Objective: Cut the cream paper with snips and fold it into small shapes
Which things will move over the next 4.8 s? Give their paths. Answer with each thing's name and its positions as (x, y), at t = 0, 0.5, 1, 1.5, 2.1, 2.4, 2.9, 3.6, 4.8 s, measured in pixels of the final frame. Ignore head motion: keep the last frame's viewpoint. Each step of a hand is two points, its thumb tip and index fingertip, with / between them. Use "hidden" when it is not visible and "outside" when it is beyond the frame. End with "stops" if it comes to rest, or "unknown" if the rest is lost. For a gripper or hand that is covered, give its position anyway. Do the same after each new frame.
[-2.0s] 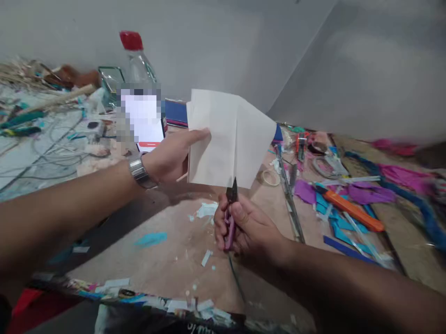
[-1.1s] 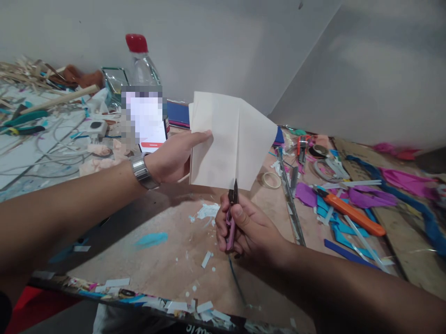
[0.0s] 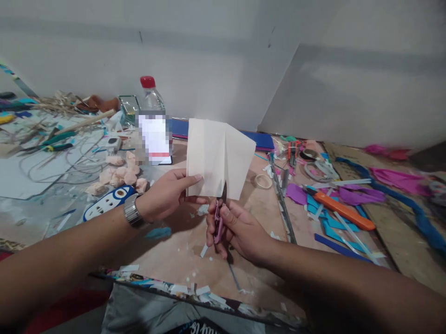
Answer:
cream paper: (218, 159) (210, 155) (208, 150) (210, 152) (212, 155) (212, 156) (207, 154) stops
left hand: (208, 177)/(211, 180) (206, 180)/(210, 190) (200, 174)/(205, 180) (202, 176)/(202, 190) (202, 177)/(206, 191) (206, 185)/(207, 191) (208, 186)/(208, 191) (204, 183)/(210, 186) (204, 182)/(207, 187)

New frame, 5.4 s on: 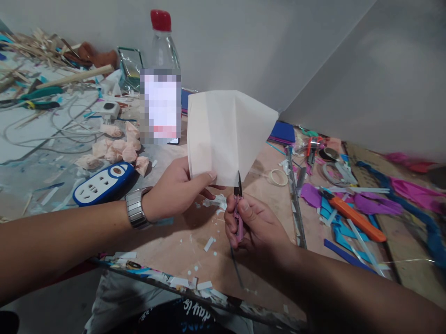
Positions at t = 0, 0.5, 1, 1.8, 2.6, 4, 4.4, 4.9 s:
cream paper: (228, 136) (222, 143) (224, 148) (224, 148) (223, 149) (223, 154) stops
left hand: (222, 171)/(222, 173) (213, 155)/(218, 152) (214, 160)/(220, 159) (214, 161)/(220, 161) (215, 161)/(219, 156) (209, 149)/(216, 154) stops

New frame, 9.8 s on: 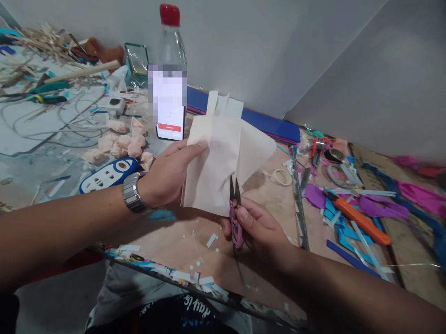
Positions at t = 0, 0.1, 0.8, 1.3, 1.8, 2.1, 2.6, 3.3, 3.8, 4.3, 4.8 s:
pink-handled snips: (236, 212) (235, 213) (240, 208) (240, 211) (239, 204) (241, 202) (244, 201) (245, 204) (247, 202) stops
left hand: (213, 141)/(215, 148) (213, 140)/(214, 148) (220, 150)/(222, 152) (222, 150)/(224, 150) (220, 146)/(223, 150) (222, 148)/(226, 151) (222, 145)/(224, 148) (216, 150)/(229, 160) (224, 152)/(225, 158) stops
right hand: (235, 208)/(227, 218) (234, 210)/(225, 217) (241, 200)/(230, 215) (242, 200)/(231, 219) (238, 200)/(228, 214) (241, 200)/(230, 216) (243, 198)/(232, 215) (247, 201)/(230, 216) (248, 200)/(231, 211) (247, 200)/(231, 211) (245, 199)/(228, 206)

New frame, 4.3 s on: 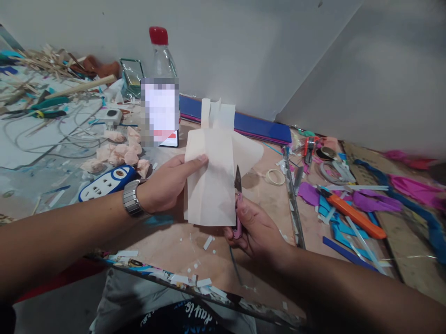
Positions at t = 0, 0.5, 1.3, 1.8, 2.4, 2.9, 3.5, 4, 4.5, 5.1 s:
left hand: (213, 155)/(217, 161) (214, 156)/(217, 161) (214, 155)/(217, 161) (205, 145)/(214, 154) (204, 149)/(213, 152) (205, 151)/(215, 155) (205, 154)/(212, 154) (207, 155)/(212, 158) (209, 152)/(214, 152) (208, 151)/(214, 152)
right hand: (236, 200)/(224, 212) (235, 199)/(221, 207) (234, 198)/(223, 211) (234, 203)/(225, 221) (238, 199)/(232, 221) (242, 196)/(234, 218) (243, 196)/(233, 215) (239, 196)/(223, 204) (238, 198)/(230, 217) (236, 200)/(227, 217)

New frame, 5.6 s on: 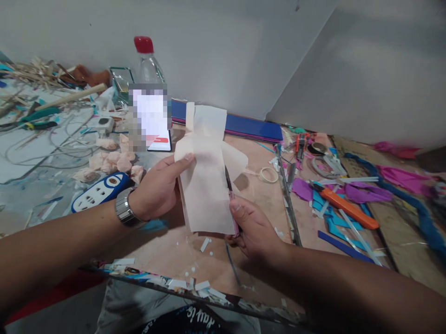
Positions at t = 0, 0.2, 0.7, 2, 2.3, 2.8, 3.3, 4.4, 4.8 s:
cream paper: (206, 170) (206, 170) (206, 169) (205, 177) (205, 177) (205, 178) stops

